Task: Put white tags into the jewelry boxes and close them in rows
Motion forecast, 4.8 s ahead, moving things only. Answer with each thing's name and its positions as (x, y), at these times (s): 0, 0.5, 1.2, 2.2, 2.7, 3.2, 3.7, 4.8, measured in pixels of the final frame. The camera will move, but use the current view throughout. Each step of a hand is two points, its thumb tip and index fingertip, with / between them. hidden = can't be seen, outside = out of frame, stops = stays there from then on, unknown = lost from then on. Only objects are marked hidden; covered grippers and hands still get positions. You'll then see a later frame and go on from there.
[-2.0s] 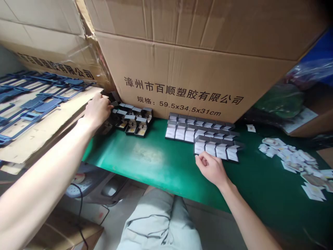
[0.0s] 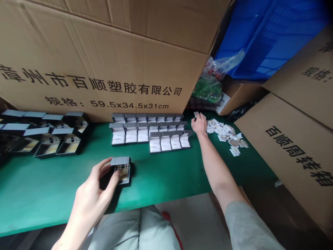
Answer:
black hinged jewelry box: (121, 171) (121, 171) (123, 172) (123, 171) (123, 172) (123, 172) (101, 168) (94, 169)
white folded insert card: hidden hidden hidden hidden hidden (206, 118) (125, 155) (114, 167)
small white square tag: hidden (193, 125) (198, 136) stops
left hand: (117, 173)/(111, 160) (117, 172)/(112, 162) (116, 173)/(112, 162) (116, 172)/(112, 162) (115, 173)/(112, 162) (115, 172)/(112, 163) (93, 167)/(90, 163) (102, 176)/(94, 158)
right hand: (195, 119)/(196, 114) (194, 126)/(193, 122) (208, 131)/(206, 128) (214, 131)/(214, 126) (216, 127)/(213, 126) (212, 120)/(208, 117) (123, 156)/(127, 154) (116, 163)/(119, 168)

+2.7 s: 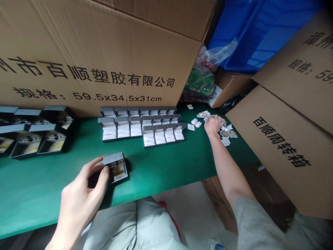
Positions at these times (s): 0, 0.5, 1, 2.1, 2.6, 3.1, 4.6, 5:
black hinged jewelry box: (116, 168) (116, 168) (93, 164) (86, 166) (88, 165) (93, 165) (97, 172) (100, 165)
white folded insert card: hidden (199, 111) (117, 150) (105, 164) (103, 170) (98, 166) (96, 174) (101, 166)
left hand: (107, 169)/(103, 159) (107, 169)/(103, 160) (82, 165)/(78, 161) (92, 174)/(82, 156) (98, 177)/(78, 151) (100, 178)/(80, 150) (101, 173)/(94, 153) (107, 166)/(100, 147)
right hand: (208, 120)/(206, 119) (204, 112)/(201, 110) (114, 152)/(119, 150) (107, 159)/(111, 164) (106, 167)/(109, 162) (104, 167)/(108, 163) (105, 171)/(103, 173) (109, 163)/(108, 165)

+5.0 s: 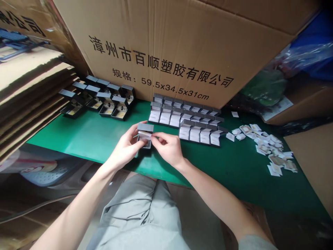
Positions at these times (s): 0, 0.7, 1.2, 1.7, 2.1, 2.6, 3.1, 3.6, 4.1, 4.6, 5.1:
black hinged jewelry box: (145, 136) (150, 132) stops
white folded insert card: (145, 137) (150, 132) (149, 133) (149, 133) (149, 133) (150, 132) (150, 133) (151, 132) (149, 134) stops
right hand: (151, 137)/(149, 138) (155, 133)/(155, 136) stops

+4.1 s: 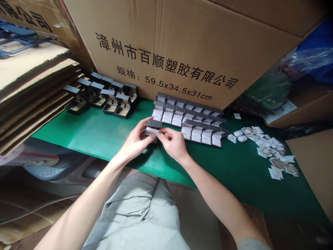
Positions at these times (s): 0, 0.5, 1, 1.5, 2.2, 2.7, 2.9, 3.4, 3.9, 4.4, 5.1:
black hinged jewelry box: (153, 131) (153, 131) (153, 132) (156, 136) (158, 137) (157, 134) (155, 135) (157, 135) stops
left hand: (157, 136)/(154, 118) (154, 135)/(155, 119) (155, 135)/(155, 119) (158, 140)/(157, 120) (156, 139)/(160, 124) (150, 134)/(153, 124) (149, 133)/(153, 127) (151, 134)/(156, 128) stops
right hand: (158, 133)/(158, 136) (157, 133)/(157, 136) (158, 135)/(158, 136) (151, 138)/(155, 124) (160, 134)/(157, 128) (163, 132)/(158, 123) (161, 133)/(155, 128) stops

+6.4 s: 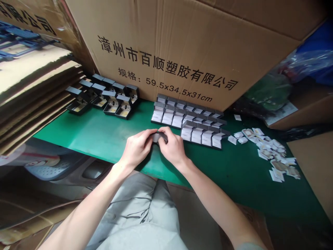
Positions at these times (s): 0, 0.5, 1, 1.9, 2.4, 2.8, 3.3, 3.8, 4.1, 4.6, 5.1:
right hand: (162, 138)/(157, 132) (163, 137)/(157, 130) (164, 138)/(157, 125) (162, 138)/(157, 125) (162, 137)/(156, 126) stops

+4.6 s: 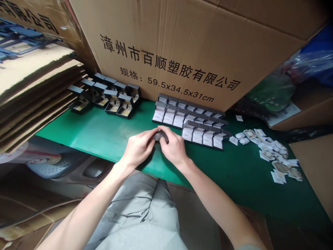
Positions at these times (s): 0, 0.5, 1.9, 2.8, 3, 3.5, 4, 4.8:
black hinged jewelry box: (159, 137) (158, 135) (159, 136) (155, 130) (152, 133) stops
white folded insert card: (157, 137) (157, 136) (156, 136) (155, 129) (152, 133) (151, 132) stops
small white square tag: (234, 141) (234, 141) (234, 141) (234, 141) (234, 141) (234, 141) (232, 151) (154, 127)
left hand: (152, 138)/(159, 130) (152, 137)/(158, 128) (152, 137)/(159, 130) (153, 135)/(151, 122) (154, 144)/(148, 122) (152, 141)/(147, 122) (153, 140)/(146, 121) (154, 144)/(150, 123)
right hand: (164, 137)/(157, 128) (163, 136)/(157, 127) (163, 137)/(157, 127) (159, 132)/(160, 122) (159, 132)/(158, 122) (248, 128)/(247, 120) (228, 152)/(229, 151) (159, 133)/(155, 128)

